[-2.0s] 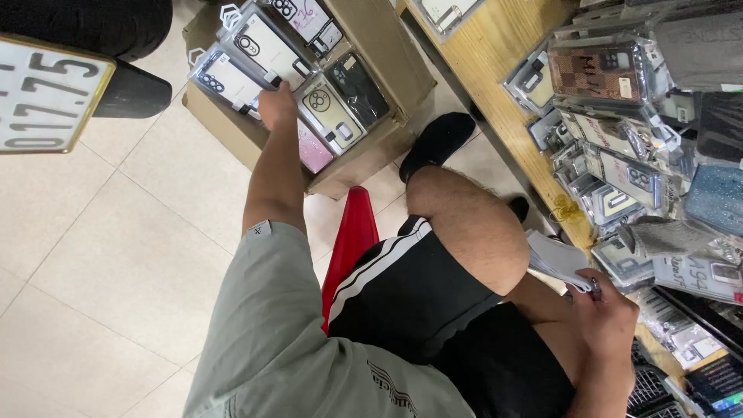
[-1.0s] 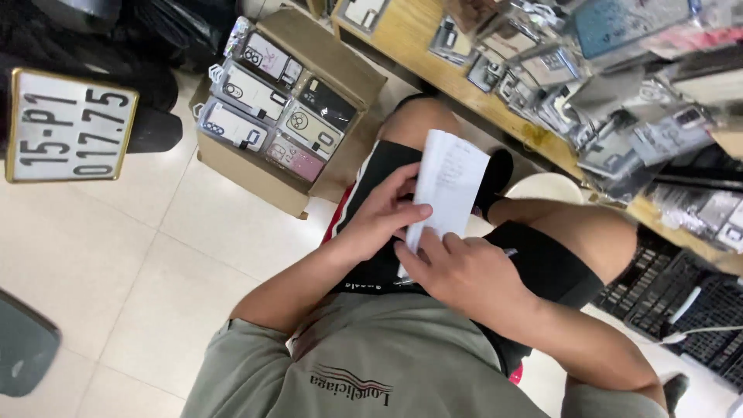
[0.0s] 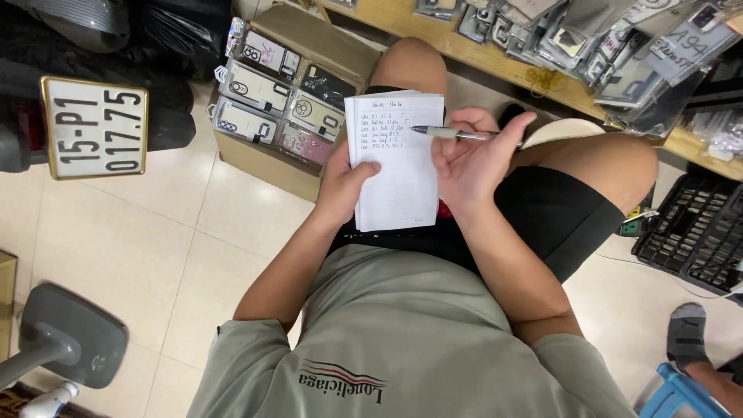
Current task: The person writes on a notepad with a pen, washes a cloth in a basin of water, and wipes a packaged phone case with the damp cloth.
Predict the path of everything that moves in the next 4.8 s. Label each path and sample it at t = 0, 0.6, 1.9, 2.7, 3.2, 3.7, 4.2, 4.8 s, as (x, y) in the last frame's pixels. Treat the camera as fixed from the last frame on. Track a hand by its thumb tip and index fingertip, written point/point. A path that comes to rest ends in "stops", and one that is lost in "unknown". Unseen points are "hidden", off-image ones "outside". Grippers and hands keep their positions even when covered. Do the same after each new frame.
white paper notepad: (396, 160) (398, 157) (394, 157) (438, 146) (664, 83) (604, 69) (589, 69) (601, 55)
ballpoint pen: (455, 134) (455, 156) (452, 150) (499, 146) (719, 140) (636, 86) (618, 69) (581, 70)
left hand: (380, 163)/(377, 144) (374, 165)/(352, 106) (372, 166)/(362, 113) (415, 153)/(409, 88) (510, 96)/(515, 60) (492, 152)/(482, 148) (500, 157)/(497, 152) (501, 157)/(500, 151)
right hand: (531, 122)/(456, 122) (421, 154)/(422, 139) (419, 133)/(425, 150) (485, 123)/(489, 140) (682, 107)/(693, 113) (617, 80)/(622, 90) (604, 81)/(619, 86) (550, 94)/(562, 77)

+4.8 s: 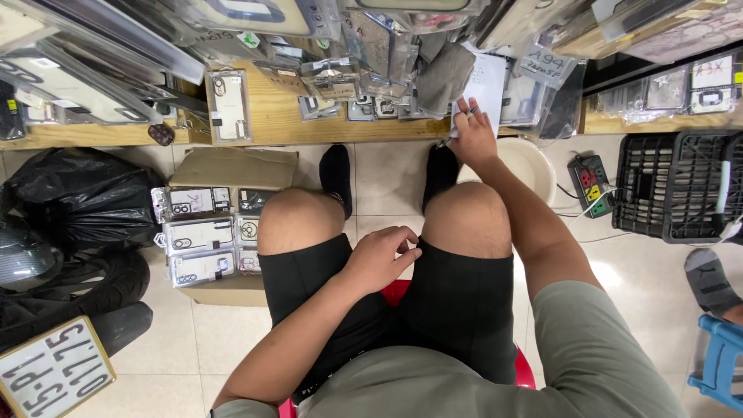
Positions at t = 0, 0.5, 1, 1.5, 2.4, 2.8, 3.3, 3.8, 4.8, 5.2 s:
cream plastic basin: (509, 180) (509, 180) (509, 180) (509, 181) (503, 188) (538, 196) (615, 222) (591, 226) (399, 243) (402, 240)
left hand: (416, 252)/(415, 243) (418, 257)/(417, 245) (418, 258)/(416, 244) (426, 260)/(423, 248) (417, 251)/(415, 241) (401, 247)/(402, 242) (376, 231)/(367, 262) (340, 248)/(342, 241) (332, 184)/(337, 176) (326, 201)/(338, 163)
right hand: (455, 137)/(457, 120) (472, 97)/(480, 88) (488, 105)/(497, 93) (492, 172)/(495, 178) (492, 227)/(496, 234) (537, 240)/(547, 238) (627, 293)/(640, 281) (639, 318)/(648, 267) (439, 326)/(436, 305) (460, 140)/(454, 128)

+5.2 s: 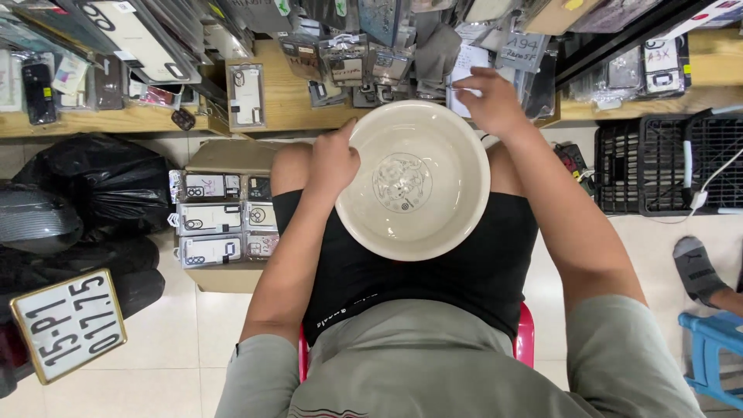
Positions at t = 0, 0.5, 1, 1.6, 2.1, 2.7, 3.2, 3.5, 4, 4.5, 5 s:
grey cloth: (438, 53) (468, 52) (413, 177) (403, 165) (401, 173) (401, 163) (408, 162) (406, 172) stops
left hand: (343, 149)/(354, 116) (355, 147)/(343, 146) (359, 148)/(345, 139) (395, 194)/(386, 189) (385, 192)/(380, 190) (396, 173)/(390, 175) (381, 149)/(386, 155) (376, 143)/(371, 150) (388, 176)/(371, 170) (395, 144)/(402, 158) (404, 152)/(407, 166)
right hand: (459, 90)/(453, 84) (465, 58)/(486, 47) (406, 182)/(413, 164) (404, 196)/(402, 174) (409, 177)/(409, 171) (403, 181)/(407, 176) (437, 151)/(434, 155) (431, 151)/(441, 150) (423, 164)/(432, 164) (403, 157)/(399, 171) (406, 146)/(401, 156)

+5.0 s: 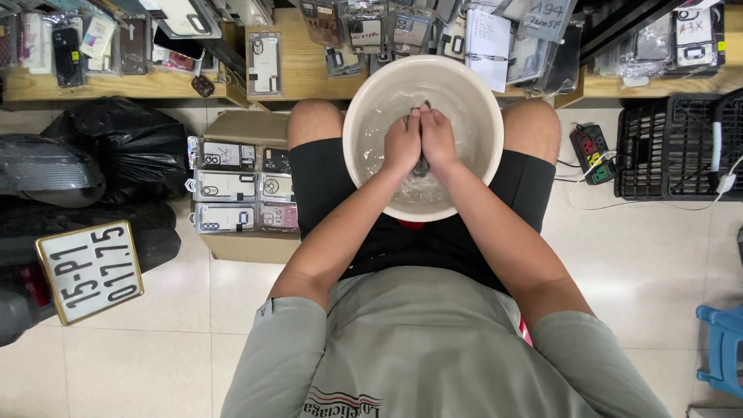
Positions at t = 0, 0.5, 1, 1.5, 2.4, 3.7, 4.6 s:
grey cloth: (420, 137) (413, 134) (412, 136) (410, 139) (410, 130) (406, 149) (421, 129)
left hand: (419, 110)/(421, 127) (389, 141)/(379, 135) (422, 115)/(416, 135) (406, 108)/(412, 124) (407, 118)/(393, 120) (405, 102)/(406, 115) (397, 115)/(392, 107)
right hand: (422, 108)/(415, 120) (434, 131)/(443, 123) (425, 107)/(417, 115) (424, 99)/(417, 110) (421, 114)/(422, 123) (410, 115)/(409, 134) (445, 105)/(452, 113)

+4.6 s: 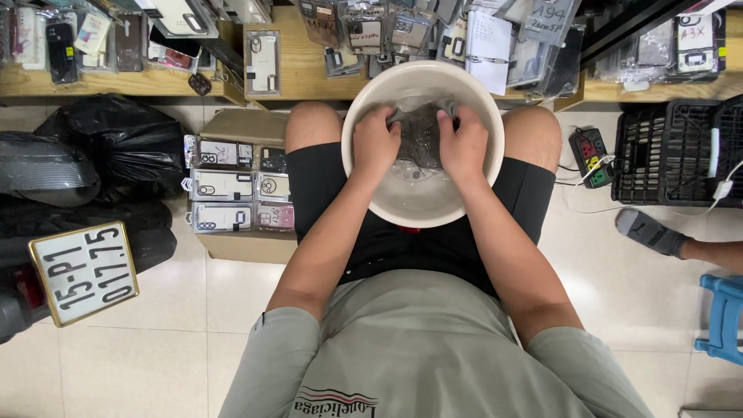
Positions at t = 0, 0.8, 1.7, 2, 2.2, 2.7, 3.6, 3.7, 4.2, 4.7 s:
grey cloth: (420, 135) (413, 144) (425, 133) (428, 124) (436, 118) (425, 120) (425, 150) (430, 144) (436, 165) (409, 132)
left hand: (396, 121)/(391, 112) (407, 134)/(395, 129) (399, 119)/(411, 95) (407, 143)/(410, 87) (448, 161)/(426, 93) (399, 120)/(414, 91) (407, 128)/(424, 112) (410, 131)/(422, 97) (419, 138)/(431, 131) (396, 136)/(398, 128)
right hand: (445, 111)/(451, 120) (418, 132)/(427, 129) (431, 89)/(441, 104) (439, 76)/(450, 95) (453, 70)/(465, 92) (456, 125)/(461, 132) (408, 147)/(409, 143) (415, 142)/(414, 143) (409, 174)/(407, 165) (413, 139)/(420, 138)

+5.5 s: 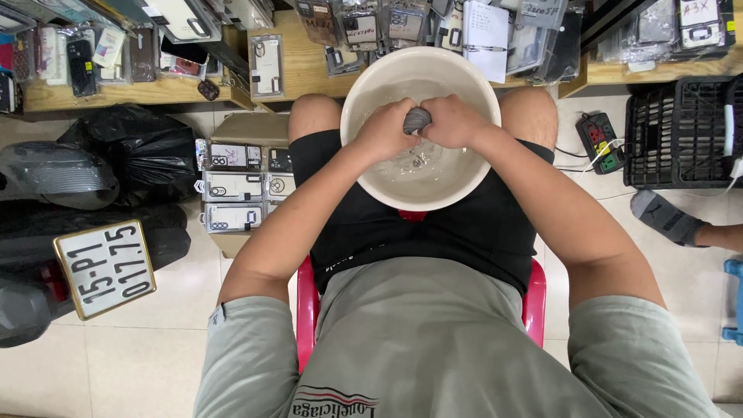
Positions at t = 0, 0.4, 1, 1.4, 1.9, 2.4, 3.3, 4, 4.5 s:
grey cloth: (417, 120) (439, 148) (415, 128) (410, 111) (412, 126) (403, 121) (401, 106) (403, 107) (405, 100)
left hand: (420, 143)/(417, 113) (434, 139)/(440, 115) (403, 134)/(401, 136) (403, 126)/(404, 129) (416, 141)/(411, 141) (416, 143)/(438, 126) (390, 123)/(393, 117) (417, 127)/(404, 125) (399, 115)/(404, 114)
right hand: (422, 131)/(425, 121) (421, 153)/(421, 145) (410, 142)/(413, 140) (418, 107)/(421, 104) (414, 113)/(417, 110) (413, 163)/(423, 159) (413, 102)/(418, 105) (413, 84)/(412, 91) (418, 107)/(416, 97)

